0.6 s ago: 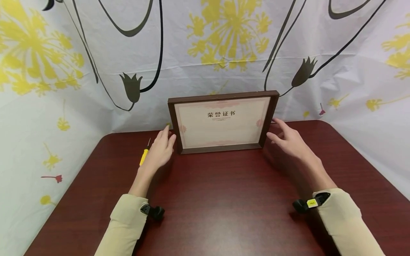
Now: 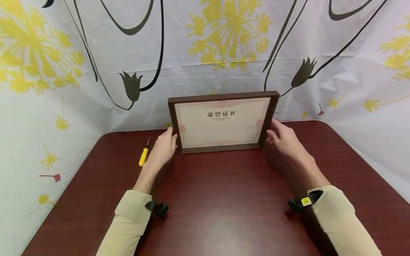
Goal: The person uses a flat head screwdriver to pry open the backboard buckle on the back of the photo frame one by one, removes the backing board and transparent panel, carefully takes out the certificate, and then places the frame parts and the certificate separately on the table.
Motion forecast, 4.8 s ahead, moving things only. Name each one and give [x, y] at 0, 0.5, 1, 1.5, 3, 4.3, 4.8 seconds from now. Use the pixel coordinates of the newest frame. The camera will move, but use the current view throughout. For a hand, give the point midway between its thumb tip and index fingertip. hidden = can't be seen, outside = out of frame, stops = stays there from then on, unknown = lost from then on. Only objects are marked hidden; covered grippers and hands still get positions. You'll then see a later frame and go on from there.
brown wooden photo frame: [222, 123] [224, 129] [226, 132] [228, 139] [227, 152] [225, 159] [226, 159]
left hand: [180, 133] [177, 134] [179, 138] [176, 145] [183, 154] [183, 162] [181, 159]
right hand: [270, 126] [275, 132] [281, 134] [285, 139] [277, 144] [270, 158] [272, 161]

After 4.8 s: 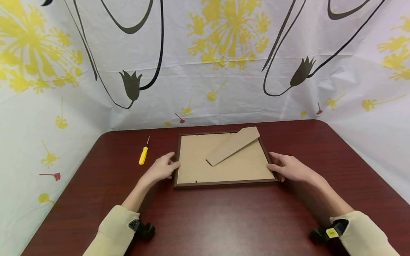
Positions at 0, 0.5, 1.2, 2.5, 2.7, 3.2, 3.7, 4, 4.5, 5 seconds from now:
brown wooden photo frame: [225, 158] [224, 158] [220, 161] [219, 163] [218, 165] [221, 170] [222, 170] [221, 171] [221, 168] [220, 163]
left hand: [181, 158] [184, 151] [182, 167] [174, 153] [174, 158] [176, 177] [186, 162] [192, 158] [192, 162] [192, 166]
right hand: [271, 159] [274, 168] [274, 156] [268, 163] [268, 159] [266, 150] [267, 155] [262, 169] [259, 160] [253, 151]

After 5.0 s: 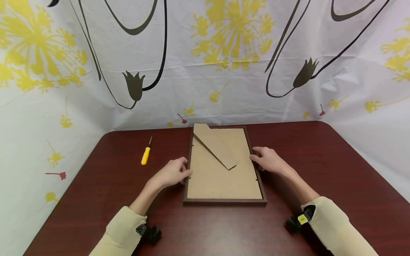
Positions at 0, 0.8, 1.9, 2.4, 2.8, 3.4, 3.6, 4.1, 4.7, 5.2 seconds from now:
yellow-handled flat head screwdriver: [147, 151] [147, 151] [149, 151] [153, 154] [154, 147] [164, 147] [170, 148] [189, 156] [208, 167] [224, 174]
left hand: [194, 167] [194, 164] [149, 156] [151, 159] [152, 152] [165, 150] [172, 151] [190, 159] [209, 170] [224, 176]

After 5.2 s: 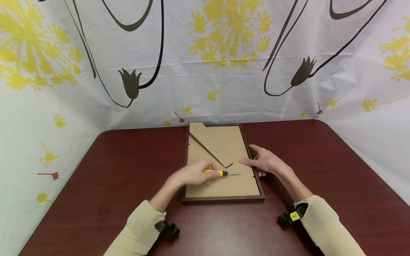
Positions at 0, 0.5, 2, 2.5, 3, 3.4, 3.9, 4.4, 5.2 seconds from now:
yellow-handled flat head screwdriver: [222, 174] [233, 176] [242, 166] [236, 170] [238, 167] [243, 165] [252, 161] [258, 159] [249, 163]
left hand: [222, 176] [233, 178] [247, 167] [236, 170] [242, 166] [249, 163] [260, 160] [265, 159] [257, 166]
right hand: [249, 153] [249, 153] [250, 152] [248, 153] [247, 152] [249, 152] [251, 161] [250, 167] [249, 157]

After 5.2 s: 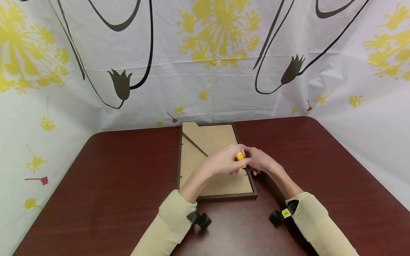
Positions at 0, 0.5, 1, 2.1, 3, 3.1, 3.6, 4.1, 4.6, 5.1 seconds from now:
brown wooden photo frame: [213, 159] [213, 159] [213, 159] [213, 159] [213, 161] [213, 162] [209, 168] [210, 168] [210, 170] [208, 173]
yellow-handled flat head screwdriver: [242, 161] [247, 159] [231, 168] [203, 158] [201, 160] [202, 163] [208, 176] [197, 160] [200, 169] [208, 181]
left hand: [250, 163] [254, 160] [235, 171] [204, 162] [198, 165] [199, 168] [204, 180] [194, 165] [197, 173] [204, 183]
right hand: [243, 155] [243, 162] [240, 151] [243, 153] [247, 160] [247, 159] [247, 154] [257, 166] [259, 164] [256, 154]

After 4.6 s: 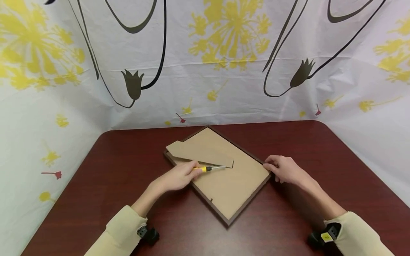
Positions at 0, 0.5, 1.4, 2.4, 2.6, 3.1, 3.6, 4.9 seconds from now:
yellow-handled flat head screwdriver: [208, 169] [216, 181] [188, 162] [194, 179] [194, 178] [196, 176] [204, 171] [235, 174]
left hand: [204, 173] [212, 183] [185, 166] [189, 184] [190, 183] [194, 181] [205, 174] [239, 172]
right hand: [266, 166] [263, 156] [269, 171] [258, 152] [257, 156] [257, 163] stops

